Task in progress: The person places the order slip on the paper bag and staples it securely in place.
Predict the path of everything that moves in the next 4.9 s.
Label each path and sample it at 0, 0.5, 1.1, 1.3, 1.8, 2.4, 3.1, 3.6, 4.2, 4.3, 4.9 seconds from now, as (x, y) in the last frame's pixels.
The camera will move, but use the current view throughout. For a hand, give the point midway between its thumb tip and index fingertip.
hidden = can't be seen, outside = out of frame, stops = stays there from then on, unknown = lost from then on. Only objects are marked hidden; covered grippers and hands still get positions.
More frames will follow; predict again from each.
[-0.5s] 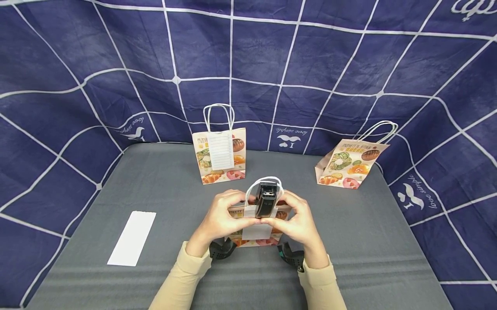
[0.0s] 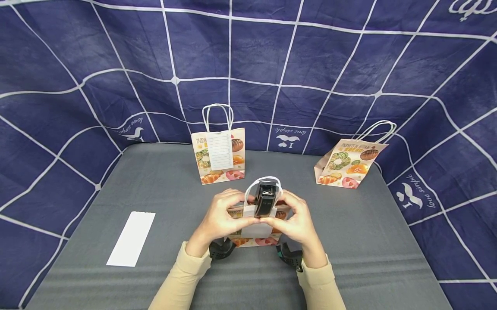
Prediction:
bakery-print paper bag with order slip: (253, 226) (253, 226) (252, 227) (252, 227) (252, 227) (252, 228) (247, 221) (234, 211) (204, 200) (200, 199) (182, 192)
black stapler: (265, 200) (265, 200) (269, 204) (275, 203) (282, 197) (286, 196) (300, 188) (311, 188) (310, 190) (309, 191) (304, 194)
left hand: (254, 215) (253, 215) (254, 215) (252, 213) (251, 211) (234, 217) (215, 205) (202, 197) (168, 190) (163, 190) (140, 187)
right hand: (262, 214) (261, 213) (265, 213) (268, 211) (283, 203) (280, 204) (294, 200) (306, 198) (320, 198) (319, 199) (312, 199)

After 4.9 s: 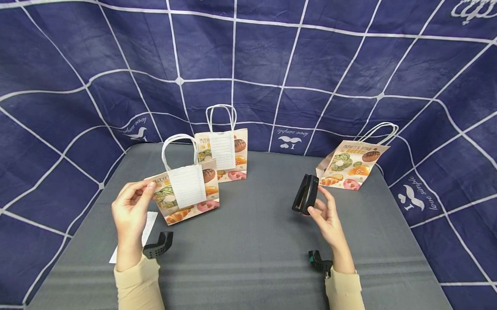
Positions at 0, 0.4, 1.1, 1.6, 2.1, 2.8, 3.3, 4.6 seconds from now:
bakery-print paper bag with order slip: (186, 191) (171, 184) (160, 166) (162, 159) (164, 155) (167, 151) stops
black stapler: (306, 195) (300, 200) (297, 209) (299, 211) stops
left hand: (144, 185) (127, 183) (119, 156) (124, 147) (127, 143) (131, 142) (137, 170) (131, 219)
right hand: (314, 200) (305, 204) (301, 211) (303, 211) (302, 213) (303, 214) (306, 211) (352, 179)

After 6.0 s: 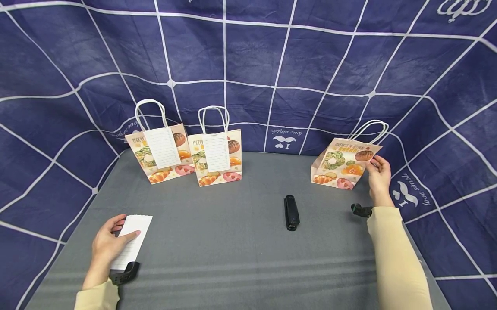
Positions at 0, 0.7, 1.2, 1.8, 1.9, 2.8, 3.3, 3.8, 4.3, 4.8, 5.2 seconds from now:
bakery-print paper bag: (345, 164) (342, 164) (340, 163) (329, 158) (326, 157) (295, 167) (279, 179) (266, 191) (254, 203) (247, 209) (245, 213)
white order slip: (131, 241) (132, 243) (147, 234) (169, 218) (173, 214) (200, 212) (216, 214) (229, 212) (233, 207) (239, 207) (239, 210)
left hand: (124, 227) (125, 226) (136, 216) (154, 207) (158, 206) (183, 202) (200, 201) (214, 203) (220, 202) (226, 199) (227, 199)
right hand: (372, 159) (368, 160) (366, 157) (355, 150) (352, 149) (322, 157) (305, 168) (289, 181) (277, 191) (270, 199) (267, 203)

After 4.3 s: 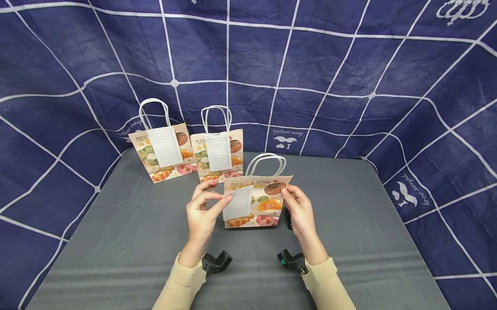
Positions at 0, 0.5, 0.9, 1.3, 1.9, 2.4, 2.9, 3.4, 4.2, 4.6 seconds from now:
bakery-print paper bag: (256, 201) (249, 207) (247, 211) (246, 211) (251, 217) (251, 219) stops
white order slip: (237, 203) (242, 204) (242, 207) (240, 207) (246, 212) (248, 214) (252, 217) stops
left hand: (222, 200) (229, 197) (230, 196) (226, 196) (232, 202) (228, 195) (239, 206) stops
right hand: (278, 190) (272, 197) (268, 202) (264, 203) (260, 202) (263, 205) (266, 210) (266, 212) (292, 194) (295, 198)

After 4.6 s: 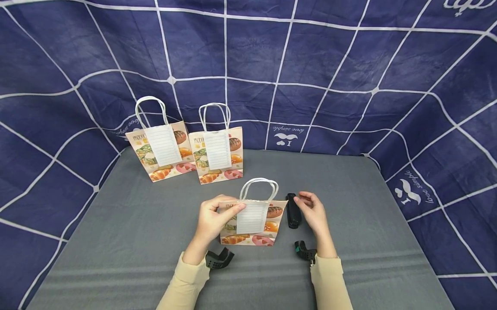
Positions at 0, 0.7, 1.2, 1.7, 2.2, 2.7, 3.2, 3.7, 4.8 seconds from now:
black stapler: (294, 211) (292, 210) (292, 209) (294, 203) (296, 202) (293, 201) hidden hidden (266, 208)
right hand: (296, 197) (290, 200) (291, 200) (294, 196) (299, 190) (297, 190) (299, 197) (298, 198) (265, 206)

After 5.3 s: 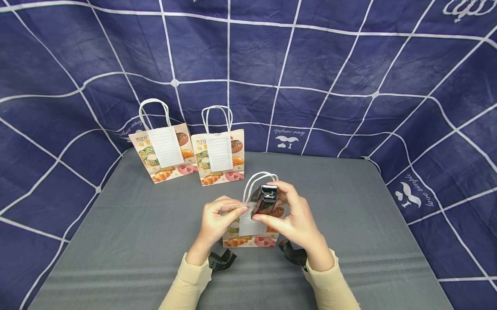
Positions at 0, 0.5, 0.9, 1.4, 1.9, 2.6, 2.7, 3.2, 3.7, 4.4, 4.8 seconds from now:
left hand: (242, 211) (242, 210) (243, 210) (241, 209) (255, 211) (256, 213) (256, 212) (258, 214) (256, 212) stops
right hand: (258, 204) (259, 202) (257, 202) (258, 201) (256, 201) (257, 202) (257, 201) (283, 192) (262, 211) stops

